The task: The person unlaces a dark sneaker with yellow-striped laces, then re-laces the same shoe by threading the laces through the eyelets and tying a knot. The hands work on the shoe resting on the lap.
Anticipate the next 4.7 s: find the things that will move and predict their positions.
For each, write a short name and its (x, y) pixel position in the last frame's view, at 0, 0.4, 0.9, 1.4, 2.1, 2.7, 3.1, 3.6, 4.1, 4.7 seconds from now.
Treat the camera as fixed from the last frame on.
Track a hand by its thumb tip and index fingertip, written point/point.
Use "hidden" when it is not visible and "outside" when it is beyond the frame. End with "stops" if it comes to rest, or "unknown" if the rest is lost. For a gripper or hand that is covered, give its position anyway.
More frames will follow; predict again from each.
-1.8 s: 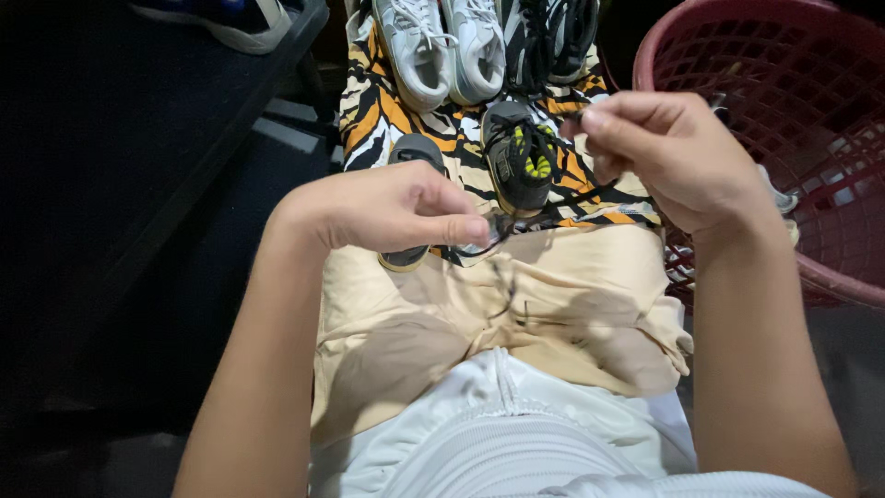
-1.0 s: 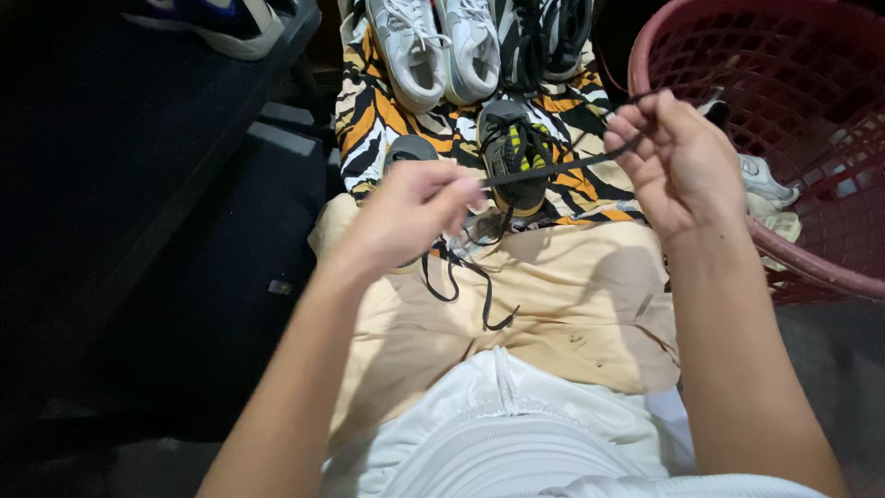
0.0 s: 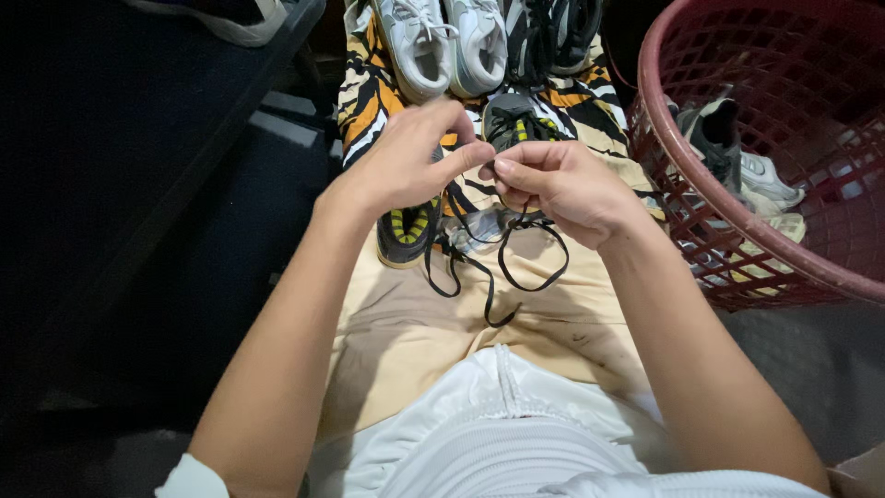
dark gray sneaker with yellow-striped lining: (411, 210) (411, 211) (408, 210) (412, 197) (407, 200) (402, 203) (406, 205) (406, 198) (421, 180) (438, 163)
black shoelace: (503, 252) (500, 251) (497, 252) (491, 252) (477, 255) (473, 258) (473, 256) (471, 255) (471, 259) (455, 276)
left hand: (487, 158)/(464, 149) (469, 139)/(453, 147) (461, 142)/(441, 153) (384, 159)/(370, 179) (400, 175)/(384, 160) (375, 161)/(377, 156) (387, 158)/(381, 157) (390, 149)/(381, 149) (381, 123)/(382, 131) (400, 186)/(389, 192)
right hand: (501, 164)/(488, 176) (497, 168)/(483, 180) (487, 171)/(478, 180) (462, 162)/(461, 171) (423, 161)/(423, 154) (413, 165)/(414, 154) (405, 165)/(409, 157) (411, 158)/(424, 155) (454, 181)/(463, 192) (479, 168)/(490, 180)

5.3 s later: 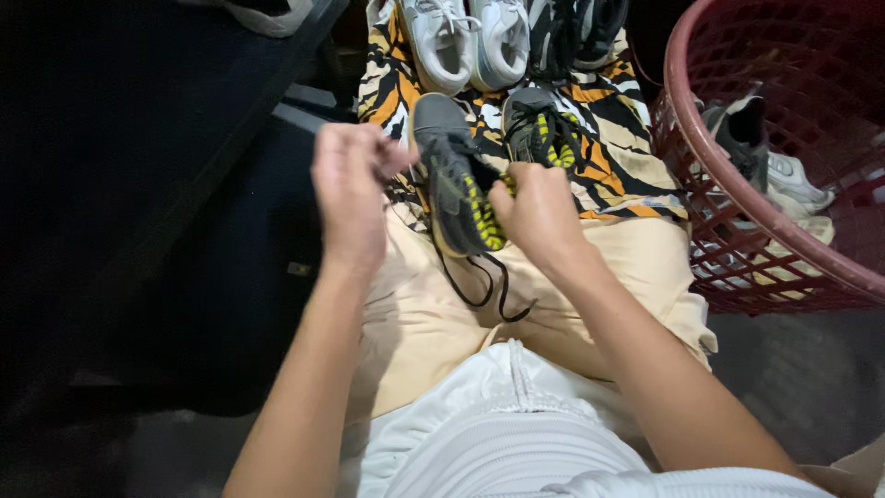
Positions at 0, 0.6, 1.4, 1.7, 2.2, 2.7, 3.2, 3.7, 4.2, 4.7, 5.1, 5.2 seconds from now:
dark gray sneaker with yellow-striped lining: (454, 174) (457, 175) (460, 168) (468, 152) (467, 160) (476, 148) (471, 172) (462, 199) (460, 166) (442, 163) (450, 179) (450, 179)
black shoelace: (470, 277) (461, 276) (453, 273) (440, 251) (442, 260) (444, 260) (443, 260) (419, 249) (401, 267) (474, 257) (471, 246) (477, 210)
left hand: (366, 141)/(372, 154) (434, 158)/(422, 161) (434, 147)/(426, 148) (419, 140)/(425, 151) (452, 146)/(439, 163) (434, 141)/(445, 156) (440, 149)/(431, 154) (439, 147)/(454, 137) (512, 232)/(507, 210) (494, 205)/(486, 189) (466, 183)/(451, 168) (456, 177)/(437, 161)
right hand: (497, 182)/(509, 188) (493, 184)/(504, 190) (501, 180)/(515, 186) (507, 176)/(524, 176) (503, 181)/(515, 194) (507, 172)/(518, 186) (497, 191)/(511, 204) (484, 203)/(499, 208) (479, 227)/(489, 206) (464, 196)/(476, 189) (501, 202)/(488, 213) (509, 208)/(497, 219)

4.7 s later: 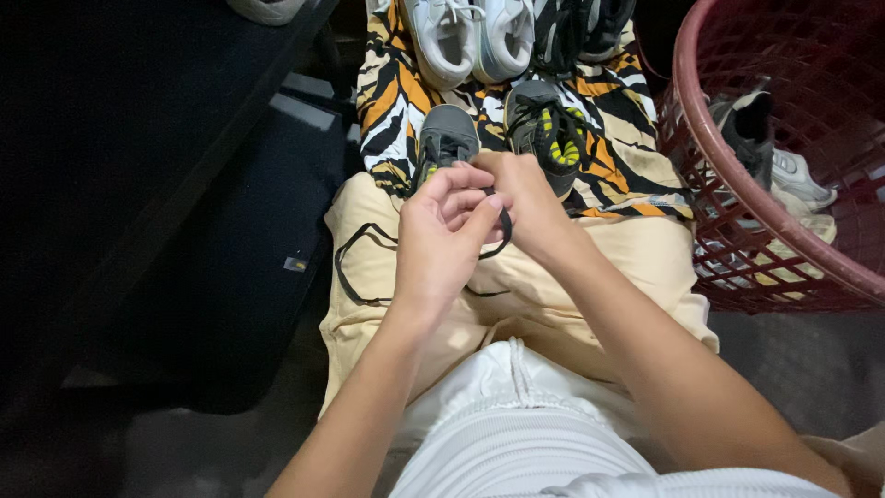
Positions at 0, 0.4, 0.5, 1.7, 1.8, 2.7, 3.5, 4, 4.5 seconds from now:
dark gray sneaker with yellow-striped lining: (447, 155) (454, 170) (454, 170) (447, 185) (443, 185) (455, 173) (455, 173) (455, 173) (439, 188)
black shoelace: (477, 249) (475, 237) (482, 201) (393, 235) (404, 196) (471, 246) (499, 212) (488, 176) (403, 241)
left hand: (498, 197)/(490, 181) (471, 175)/(456, 159) (460, 169)/(442, 152) (380, 104)/(394, 145) (388, 107)/(399, 146) (465, 166)/(463, 140) (502, 198)/(498, 204) (482, 175)/(480, 177) (432, 119)/(417, 123)
right hand: (468, 188)/(479, 181) (505, 194)/(491, 205) (513, 200)/(501, 211) (468, 214)/(488, 207) (460, 195)/(483, 191) (490, 193)/(480, 202) (510, 211)/(502, 218) (500, 173)/(499, 183) (457, 150)/(473, 159)

